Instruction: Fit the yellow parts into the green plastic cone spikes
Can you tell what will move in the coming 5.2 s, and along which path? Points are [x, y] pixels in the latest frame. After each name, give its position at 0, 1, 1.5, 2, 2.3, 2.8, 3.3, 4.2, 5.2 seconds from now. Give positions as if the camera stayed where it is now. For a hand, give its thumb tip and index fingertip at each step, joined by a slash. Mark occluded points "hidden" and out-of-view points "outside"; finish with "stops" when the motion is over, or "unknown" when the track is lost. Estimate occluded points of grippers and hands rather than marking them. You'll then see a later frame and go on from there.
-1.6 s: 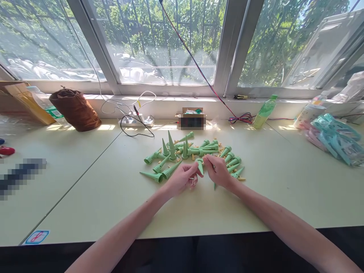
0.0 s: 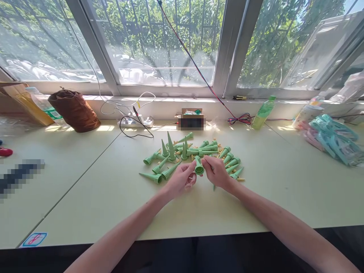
left hand: [197, 161]/[198, 176] [197, 162]/[196, 171] [198, 162]/[199, 177] [201, 168]/[195, 168] [199, 169]/[195, 166] [201, 167]/[196, 164] [197, 160]/[200, 173] [198, 171]/[201, 170] [202, 167]/[195, 172]

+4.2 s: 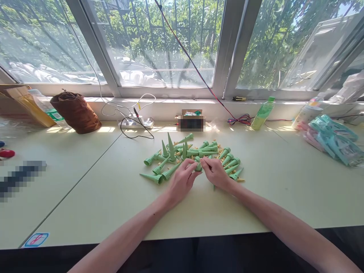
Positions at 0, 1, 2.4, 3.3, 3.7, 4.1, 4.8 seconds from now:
left hand: [199, 172]/[201, 170] [202, 168]/[195, 173] [200, 172]/[196, 176] [201, 166]/[195, 174] [202, 167]/[200, 174] [202, 168]/[201, 174] [201, 167]/[198, 171]
right hand: [201, 161]/[208, 170] [201, 160]/[209, 170] [200, 161]/[208, 170] [200, 165]/[210, 173] [196, 170]/[208, 174] [196, 171]/[206, 175] [199, 162]/[208, 169]

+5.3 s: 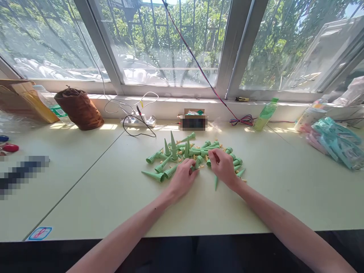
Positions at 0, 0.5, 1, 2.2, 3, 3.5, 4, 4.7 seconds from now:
left hand: [197, 170]/[196, 171] [197, 162]/[194, 160] [184, 161]/[183, 162] [184, 162]/[186, 162] [197, 165]/[198, 162] [197, 166]/[200, 163] [197, 165]/[199, 161] [196, 163]/[197, 165]
right hand: [210, 152]/[211, 160] [208, 154]/[208, 159] [206, 155]/[208, 161] [206, 155]/[207, 161] [201, 163]/[198, 162] [200, 166]/[197, 165] [203, 163]/[201, 162] [202, 164]/[201, 163]

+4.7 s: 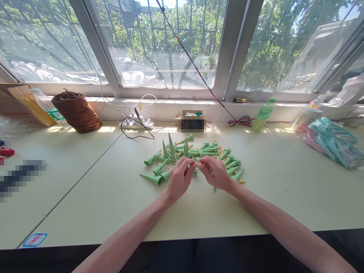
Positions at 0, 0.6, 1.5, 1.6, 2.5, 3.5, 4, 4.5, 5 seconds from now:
green plastic cone spike: [195, 172] [195, 172] [192, 170] [192, 169] [187, 159] stops
small yellow plastic part: [199, 164] [205, 156] [203, 157] [203, 157] [198, 159] [199, 158] [200, 157] [198, 159] [196, 162]
left hand: [194, 165]/[196, 167] [193, 162]/[191, 161] [197, 170]/[194, 174] [197, 170]/[194, 174] [193, 161]/[189, 165] [194, 162]/[191, 166] stops
right hand: [200, 166]/[199, 165] [206, 158]/[205, 157] [205, 159]/[203, 157] [205, 159]/[203, 157] [202, 161]/[200, 162] [204, 161]/[198, 160] [204, 159]/[200, 158] [202, 161]/[198, 161] [201, 163]/[196, 163]

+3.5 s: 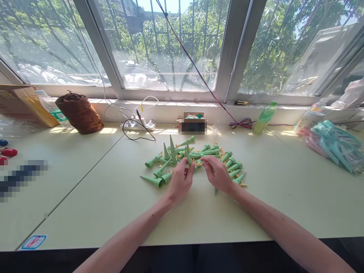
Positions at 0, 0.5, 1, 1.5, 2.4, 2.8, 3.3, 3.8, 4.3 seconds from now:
right hand: [205, 163]/[200, 162] [206, 161]/[201, 160] [204, 164]/[199, 163] [202, 166]/[198, 166] stops

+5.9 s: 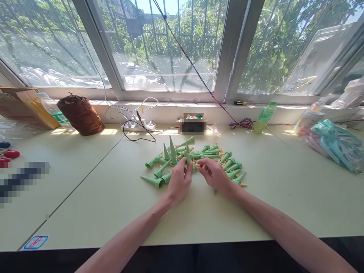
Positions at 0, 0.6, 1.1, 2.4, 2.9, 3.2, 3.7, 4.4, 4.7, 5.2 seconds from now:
right hand: [199, 168]/[197, 166] [200, 165]/[200, 169] [199, 168]/[197, 167] [200, 167]/[207, 175] [199, 167]/[199, 168] [199, 167]/[202, 172] [200, 166]/[206, 176] [199, 169]/[199, 171] [199, 169]/[204, 176] [199, 169]/[204, 177]

